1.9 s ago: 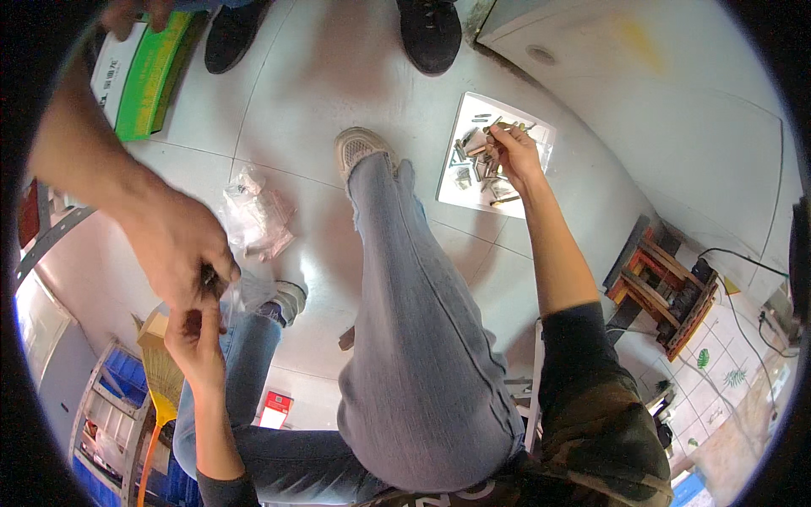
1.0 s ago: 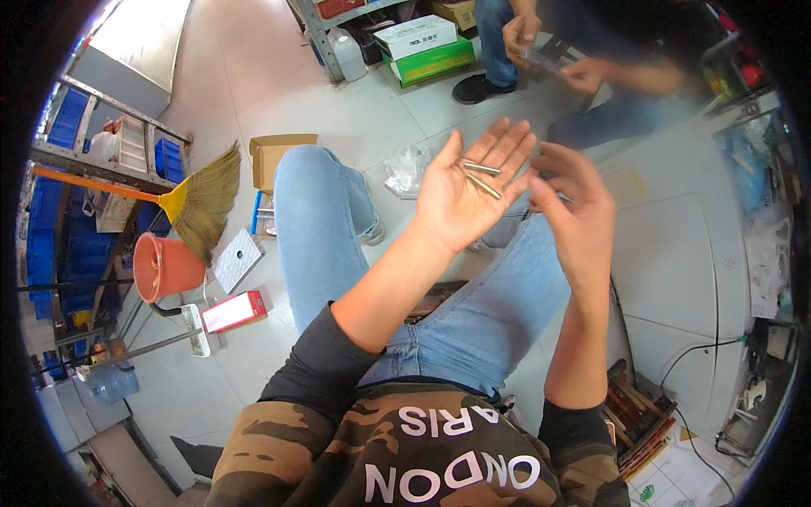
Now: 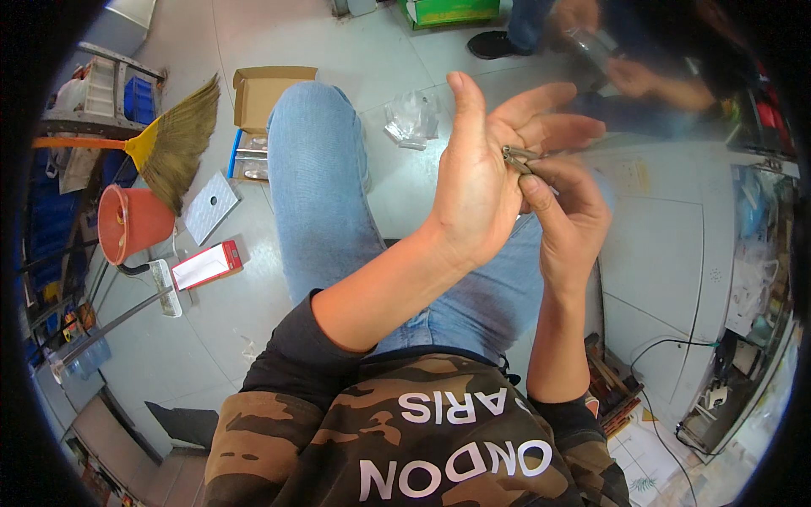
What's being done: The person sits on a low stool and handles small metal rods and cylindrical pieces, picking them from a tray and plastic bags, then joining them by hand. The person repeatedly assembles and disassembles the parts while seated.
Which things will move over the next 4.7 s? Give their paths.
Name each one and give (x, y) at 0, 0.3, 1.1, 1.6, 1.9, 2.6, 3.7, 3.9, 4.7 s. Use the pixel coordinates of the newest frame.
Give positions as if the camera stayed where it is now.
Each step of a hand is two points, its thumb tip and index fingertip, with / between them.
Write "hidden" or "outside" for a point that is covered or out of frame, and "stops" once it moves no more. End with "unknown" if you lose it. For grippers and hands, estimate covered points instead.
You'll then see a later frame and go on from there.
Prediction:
brass threaded rod: (520, 166) (491, 164) (500, 186) (441, 154) (495, 146) (568, 183) hidden hidden hidden
silver metal sleeve: (522, 152) (498, 151) (505, 171) (444, 149) (502, 142) (570, 183) hidden hidden hidden
left hand: (438, 68)/(575, 92) (438, 88)/(545, 83) (458, 104)/(553, 96) (433, 124)/(448, 128) (479, 94)/(526, 116) (586, 133)/(582, 171) (449, 89)/(434, 96) (436, 94)/(425, 95) (439, 102)/(430, 104)
right hand: (526, 180)/(529, 169) (508, 189)/(522, 170) (540, 221)/(573, 197) (565, 174)/(571, 161) (590, 193)/(587, 176) (560, 190)/(568, 184) (538, 219)/(540, 219) (530, 210)/(530, 206) (528, 201)/(531, 204)

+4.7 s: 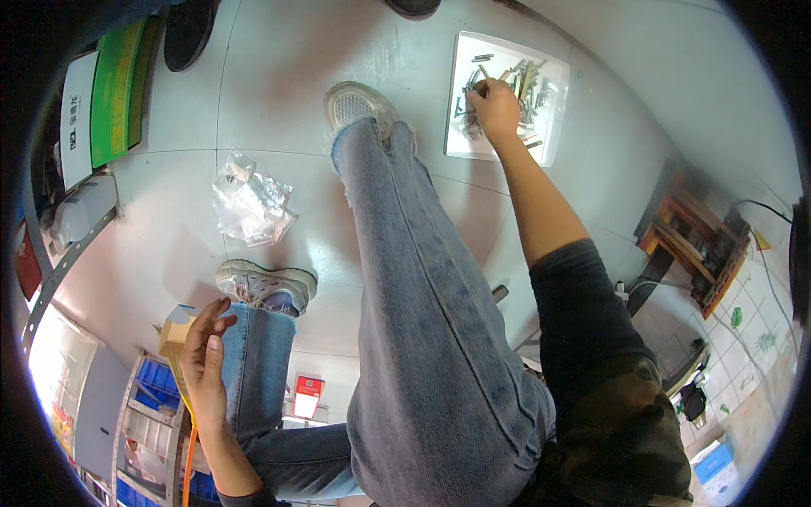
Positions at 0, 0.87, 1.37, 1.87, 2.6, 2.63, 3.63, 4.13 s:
small clear zip bag: hidden hidden hidden hidden hidden hidden (125, 352) outside
long silver metal sleeve: hidden hidden hidden (546, 62) (340, 468) (335, 478) hidden hidden
short silver metal sleeve: hidden hidden hidden (547, 106) (318, 473) (319, 474) hidden hidden
left hand: (216, 335)/(218, 303) (235, 338)/(236, 304) (236, 330)/(239, 300) (199, 370)/(197, 320) (279, 477)/(298, 474) (273, 483)/(300, 489) (268, 477)/(271, 452) outside
right hand: (473, 93)/(480, 91) (513, 128)/(505, 113) (469, 56)/(477, 47) (585, 60)/(532, 19) outside outside (147, 298)/(129, 254) outside

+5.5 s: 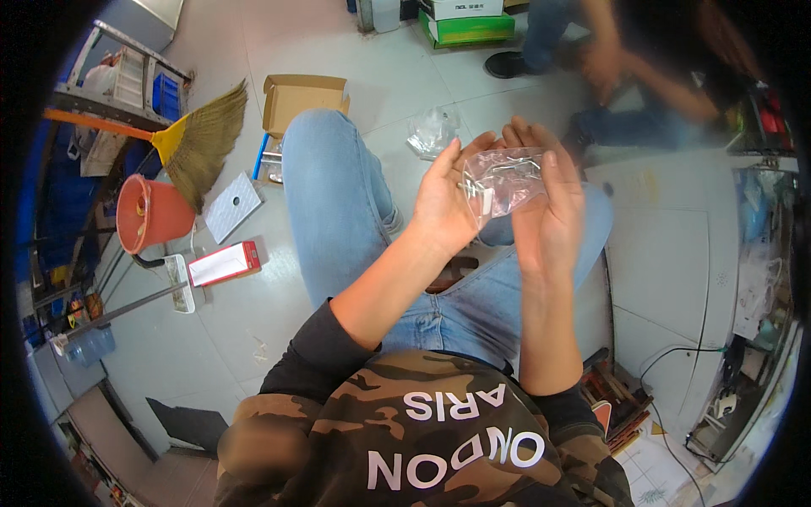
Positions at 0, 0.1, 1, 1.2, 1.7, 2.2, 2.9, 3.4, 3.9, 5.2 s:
small clear zip bag: (504, 181) (509, 187) (556, 180) (549, 225) (509, 204) (523, 229) (470, 161) hidden hidden hidden
long silver metal sleeve: hidden hidden (483, 202) (453, 198) (448, 197) (443, 191) (410, 165) (457, 190) (457, 191) hidden
short silver metal sleeve: hidden hidden (488, 190) (459, 185) (454, 185) (449, 178) (415, 152) (462, 177) (465, 175) (461, 133)
long metal screw: hidden hidden (470, 178) (433, 174) (430, 178) (423, 174) (389, 150) (440, 166) (442, 169) (437, 135)
long metal screw: hidden hidden (464, 177) (429, 172) (426, 174) (420, 164) (386, 143) (435, 159) (439, 161) (431, 126)
left hand: (454, 140)/(491, 134) (458, 142)/(496, 138) (461, 142)/(505, 132) (428, 139)/(479, 120) (427, 150)/(473, 131) (422, 144)/(469, 125) (384, 124)/(428, 97) (437, 136)/(489, 119) (440, 141)/(489, 123) (432, 103)/(487, 78)
right hand: (553, 154)/(533, 125) (556, 151)/(532, 123) (620, 147)/(599, 117) (596, 178)/(586, 154) (570, 181)/(559, 158) (548, 186)/(537, 172) (491, 145)/(495, 127) (477, 179)/(470, 161) (480, 196)/(480, 180) (462, 175)/(453, 153)

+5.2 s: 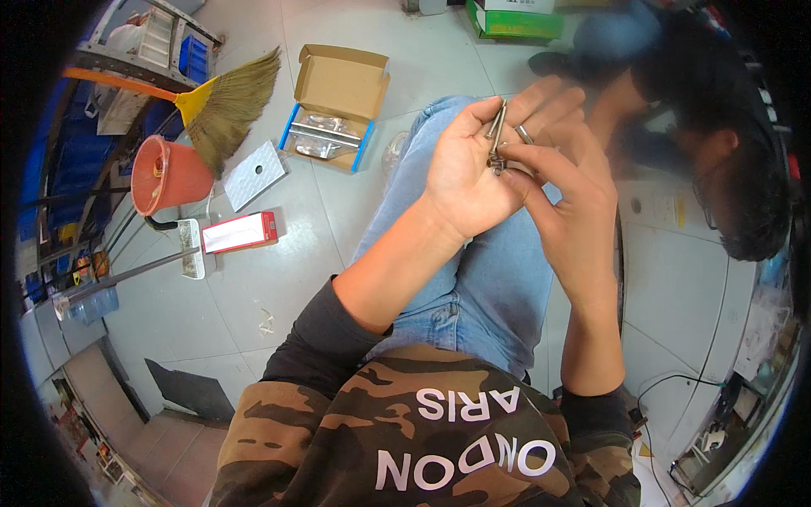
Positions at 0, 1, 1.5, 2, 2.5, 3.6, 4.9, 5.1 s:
short silver metal sleeve: (523, 134) (538, 143) hidden hidden hidden hidden (530, 148) (541, 155)
long metal screw: (498, 132) (515, 136) (521, 154) hidden hidden hidden (507, 145) (512, 151)
long metal screw: (493, 122) (509, 128) hidden hidden hidden hidden hidden hidden
left hand: (499, 98)/(556, 82) (515, 103)/(575, 91) (522, 124)/(568, 121) (493, 105)/(537, 90) (497, 113)/(543, 98) (493, 114)/(537, 102) (515, 114)/(544, 95) (531, 132)/(558, 112)
right hand: (520, 180)/(516, 155) (523, 191)/(531, 176) (531, 207)/(536, 187) (496, 170)/(500, 155) (489, 176)/(484, 158) (491, 181)/(498, 157) (544, 172)/(558, 163) (550, 175)/(565, 165)

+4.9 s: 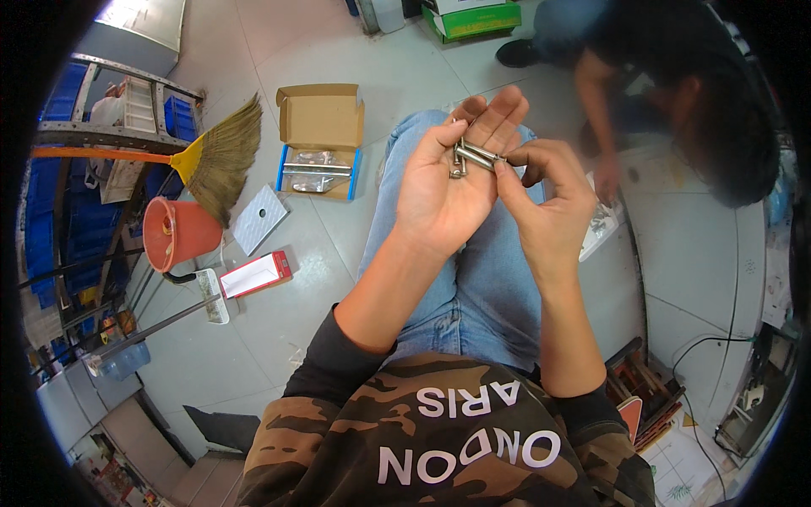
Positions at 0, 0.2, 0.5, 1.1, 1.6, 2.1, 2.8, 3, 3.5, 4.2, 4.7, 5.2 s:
long silver metal sleeve: (475, 158) (482, 167) (489, 178) (483, 174) (481, 176) (487, 175) (489, 175) (487, 175) (491, 178) (491, 180) (490, 174) (489, 168)
short silver metal sleeve: (480, 151) (493, 155) (504, 162) (497, 168) (492, 170) (495, 168) (496, 167) (496, 169) (497, 172) (492, 165) (495, 163) (498, 161)
long metal screw: (456, 155) (463, 159) (472, 174) (467, 176) (467, 179) (472, 179) (476, 178) (474, 177) (479, 180) (473, 167) stops
left hand: (457, 123)/(481, 96) (476, 136)/(501, 108) (492, 147)/(515, 117) (485, 153)/(498, 99) (485, 155)/(494, 98) (488, 151)/(495, 95) (492, 150)/(499, 97) (490, 150)/(496, 98) (491, 151)/(502, 102) (454, 123)/(500, 97) unknown
right hand: (501, 170)/(513, 158) (508, 171)/(520, 158) (518, 174)/(527, 163) (505, 182)/(519, 170) (501, 182)/(511, 170) (504, 176)/(512, 163) (504, 177)/(518, 165) (506, 179)/(518, 166) (505, 180)/(519, 167) (501, 195)/(513, 177) (493, 198)/(489, 181) (498, 204)/(503, 184)

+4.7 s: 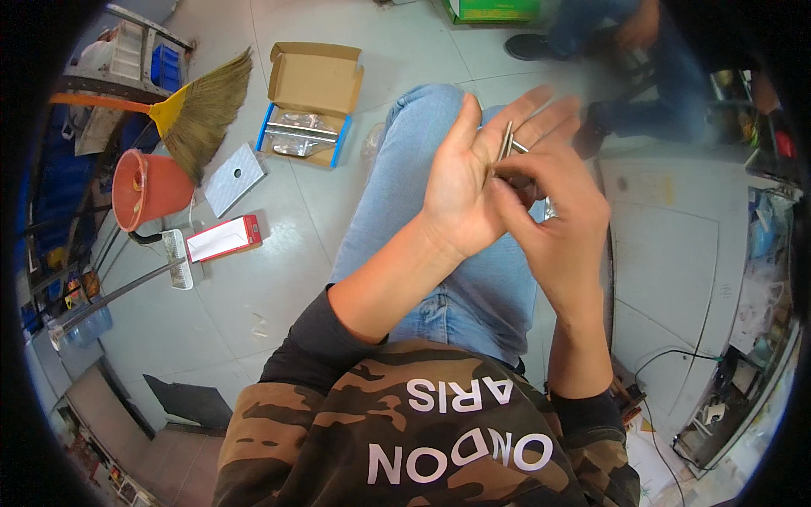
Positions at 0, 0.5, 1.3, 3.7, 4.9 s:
long silver metal sleeve: (514, 160) (514, 153) (527, 159) (514, 155) (532, 163)
short silver metal sleeve: (521, 150) (525, 148) (526, 145) (520, 150) (538, 157)
long metal screw: (497, 149) (498, 149) (489, 156) (487, 159) (556, 178)
long metal screw: hidden hidden (481, 147) (479, 141) (499, 153)
right hand: (514, 185)/(514, 167) (522, 193)/(531, 173) (539, 193)/(547, 170) (545, 190)/(552, 170) (545, 182)/(552, 174)

